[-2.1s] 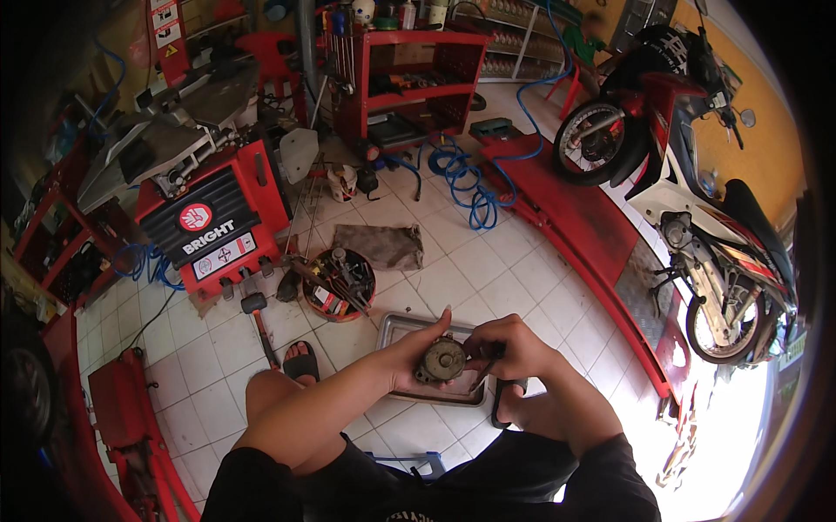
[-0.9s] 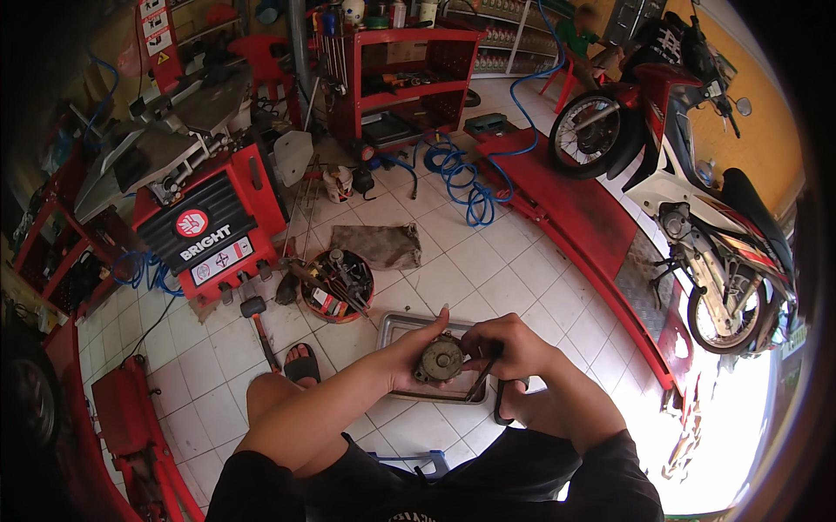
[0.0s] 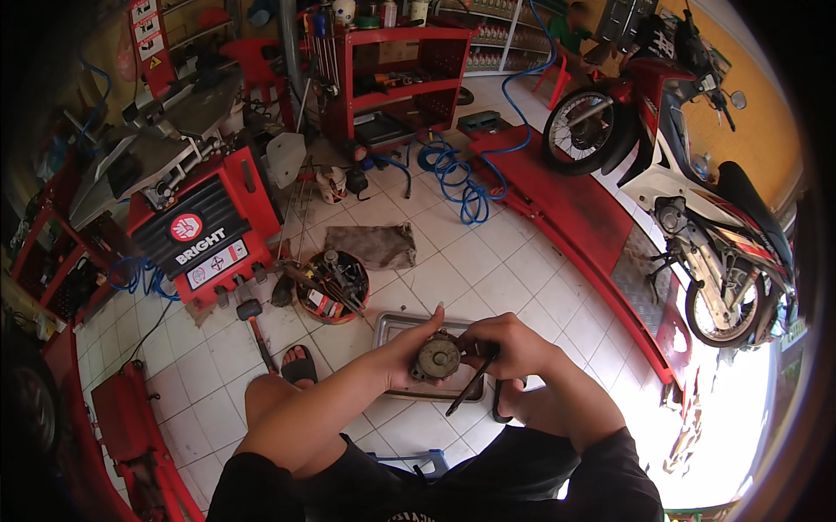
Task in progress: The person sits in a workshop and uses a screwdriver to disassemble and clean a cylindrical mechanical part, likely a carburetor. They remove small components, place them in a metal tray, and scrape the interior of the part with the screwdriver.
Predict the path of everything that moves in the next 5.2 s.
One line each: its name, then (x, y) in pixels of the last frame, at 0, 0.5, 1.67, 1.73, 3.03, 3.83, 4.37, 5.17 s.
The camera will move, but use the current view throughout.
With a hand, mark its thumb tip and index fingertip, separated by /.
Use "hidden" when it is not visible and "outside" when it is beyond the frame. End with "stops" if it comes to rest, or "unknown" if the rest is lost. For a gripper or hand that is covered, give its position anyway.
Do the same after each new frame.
cylindrical metal starter motor: (436, 358) (436, 357) (435, 356) (435, 357) (399, 335) (397, 331) (404, 332) (405, 336)
red-handled screwdriver: (478, 373) (476, 373) (468, 367) (470, 368) (528, 288) (540, 255) (586, 306) (548, 352)
left hand: (436, 307)/(462, 346) (435, 306)/(463, 345) (432, 300)/(461, 342) (432, 300)/(462, 342) (390, 283)/(425, 319) (387, 279)/(424, 313) (380, 274)/(415, 302) (377, 276)/(411, 301)
right hand: (471, 360)/(458, 346) (471, 360)/(458, 345) (474, 361)/(459, 346) (474, 361)/(459, 345) (536, 264)/(553, 241) (518, 273)/(500, 275) (544, 307)/(531, 298) (509, 335)/(498, 342)

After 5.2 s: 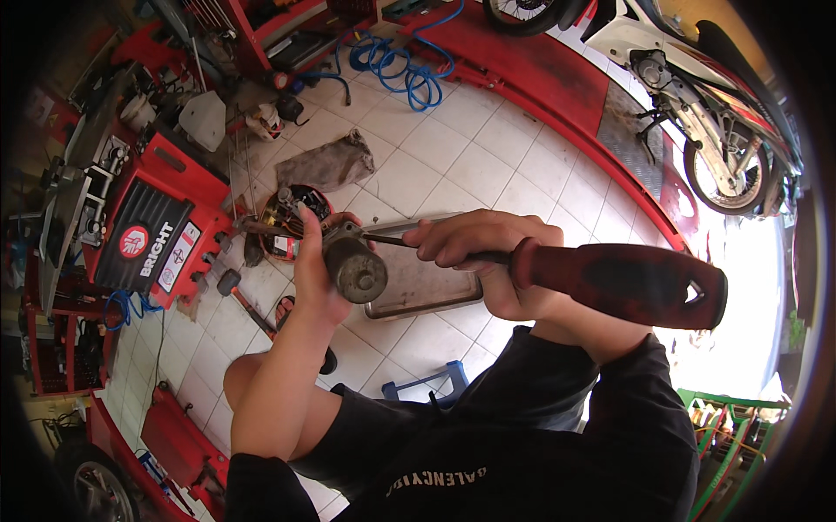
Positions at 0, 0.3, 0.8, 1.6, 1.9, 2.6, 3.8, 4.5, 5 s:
cylindrical metal starter motor: (354, 268) (340, 265) (350, 265) (386, 275) (378, 280) (385, 281) (385, 278) (394, 281) (312, 239)
red-handled screwdriver: (525, 262) (458, 273) (376, 100) (455, 180) (446, 189) (431, 192) (441, 188) (480, 221) (452, 250)
left hand: (298, 209)/(349, 223) (298, 215)/(341, 219) (342, 240)/(370, 239) (358, 228)/(403, 255) (355, 230)/(400, 253) (364, 231)/(410, 260) (364, 229)/(410, 260) (366, 225)/(409, 257) (261, 197)/(290, 202)
right hand: (464, 247)/(445, 264) (422, 286)/(420, 254) (399, 230)/(397, 186) (432, 253)/(417, 225) (418, 260)/(402, 219) (435, 248)/(426, 217) (440, 250)/(432, 227) (521, 324)/(557, 74) (503, 280)/(486, 246)

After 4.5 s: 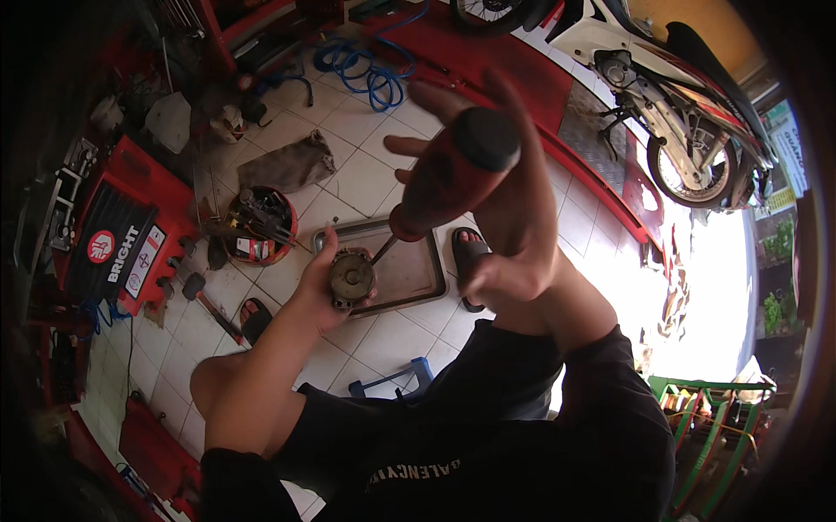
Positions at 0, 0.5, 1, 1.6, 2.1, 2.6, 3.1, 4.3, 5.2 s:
cylindrical metal starter motor: (351, 278) (270, 237) (246, 251) (243, 239) (190, 218) (185, 228) (206, 218) (340, 258) (340, 258)
red-handled screwdriver: (421, 209) (401, 242) (395, 266) (396, 224) (421, 234) (369, 284) (368, 274) (352, 246) (353, 233)
left hand: (323, 223)/(365, 254) (221, 196)/(250, 202) (193, 219)/(225, 209) (181, 203)/(214, 199) (180, 218)/(199, 204) (162, 216)/(178, 198) (176, 225)/(196, 202) (323, 214)/(351, 209) (319, 217)/(343, 207)
right hand: (463, 306)/(500, 69) (453, 270)/(433, 236) (430, 302)/(414, 256) (443, 254)/(428, 212) (394, 232)/(395, 236) (378, 291)/(378, 287) (372, 283)/(372, 278) (360, 263)/(353, 243) (356, 254)/(351, 232)

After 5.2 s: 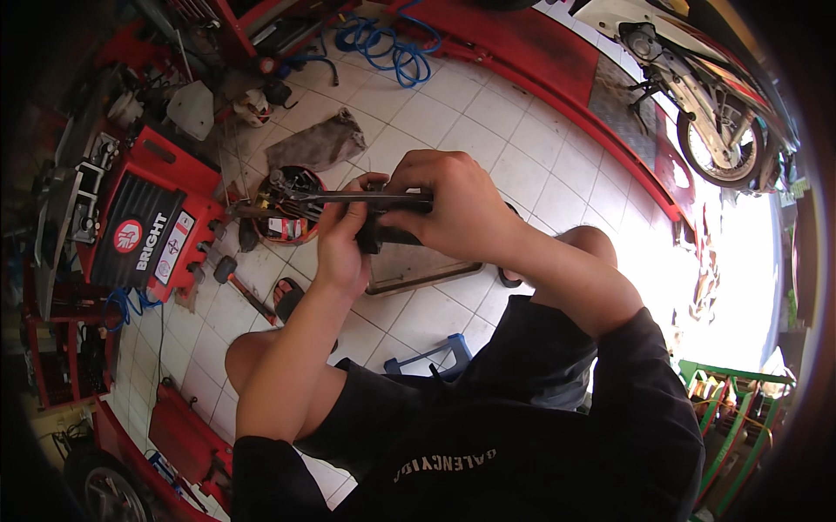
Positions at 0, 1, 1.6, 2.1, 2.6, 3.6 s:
cylindrical metal starter motor: (379, 227) (378, 227) (381, 229) (370, 209) (367, 213) (405, 173)
red-handled screwdriver: (392, 200) (384, 227) (382, 222) (473, 136) (486, 75) hidden
left hand: (355, 185)/(380, 175) (347, 183)/(383, 181) (353, 186)/(387, 183) (312, 178)/(361, 172) (316, 180)/(369, 176) (350, 161)/(379, 169)
right hand: (396, 222)/(390, 199) (396, 222)/(395, 203) (400, 226)/(394, 203) (431, 123)/(450, 92) (473, 78)/(437, 79) (476, 64)/(465, 63)

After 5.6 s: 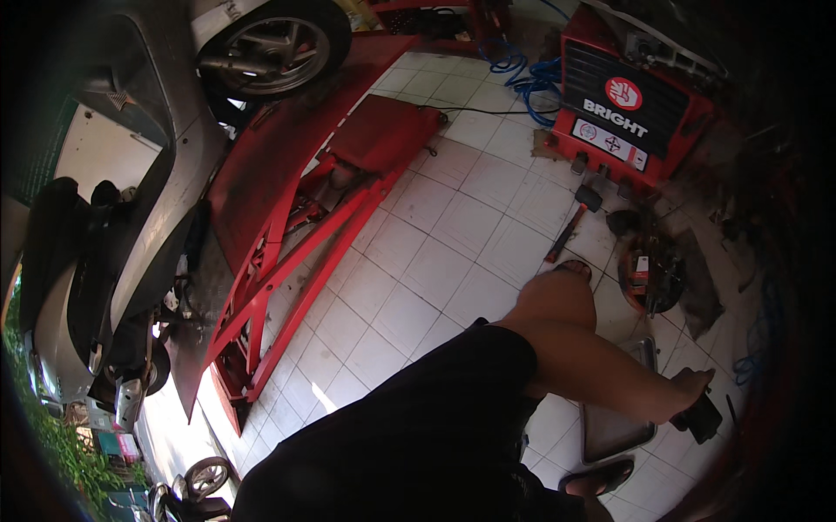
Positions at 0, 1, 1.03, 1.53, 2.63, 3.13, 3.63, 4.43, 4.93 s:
cylindrical metal starter motor: (696, 415) (671, 422) (670, 422) (670, 425) (663, 429) (658, 433) (657, 436) (652, 444) (652, 445)
red-handled screwdriver: hidden hidden hidden hidden hidden hidden hidden (718, 502) (702, 516)
left hand: (711, 365)/(698, 391) (703, 377)/(694, 406) (703, 376)/(694, 407) (702, 377)/(692, 412) (695, 386)/(685, 418) (686, 399)/(677, 420) (690, 406)/(675, 424) (687, 418)/(671, 435) (686, 414)/(671, 436)

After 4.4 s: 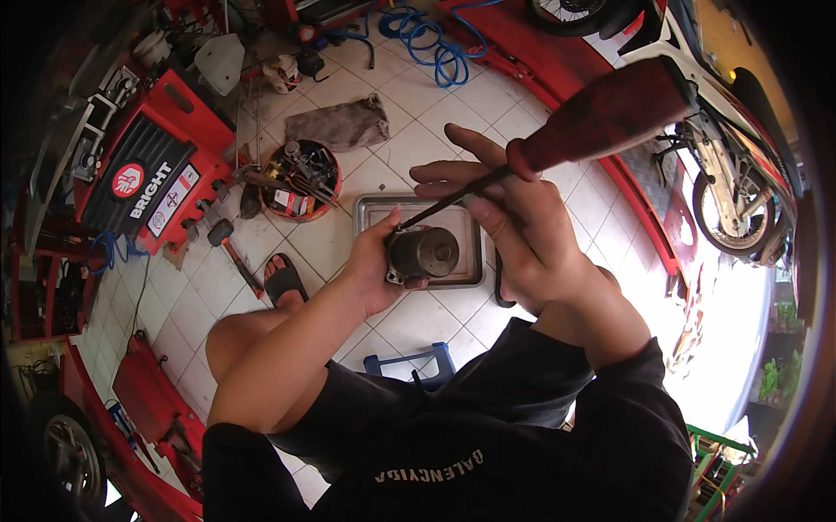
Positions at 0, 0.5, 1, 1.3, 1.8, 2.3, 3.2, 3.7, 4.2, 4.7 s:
cylindrical metal starter motor: (422, 253) (423, 253) (428, 260) (429, 263) (431, 262) (360, 209) (291, 222) (281, 214) (288, 215) (281, 199)
red-handled screwdriver: (525, 159) (532, 198) (528, 199) (510, 187) (517, 184) (504, 198) (443, 250) (433, 264) (440, 268) (490, 198)
left hand: (398, 204)/(423, 221) (395, 205)/(424, 222) (398, 210)/(431, 228) (402, 217)/(430, 233) (408, 217)/(443, 240) (323, 165)/(351, 178) (245, 178)/(276, 175) (228, 180)/(263, 171) (235, 180)/(270, 171) (230, 156)/(268, 145)
right hand: (467, 207)/(454, 176) (456, 222)/(447, 162) (457, 230)/(435, 190) (447, 232)/(436, 190) (625, 242)/(584, 78) (550, 220)/(558, 175) (474, 273)/(470, 226) (450, 287)/(456, 263) (455, 284)/(456, 269) (516, 214)/(504, 176)

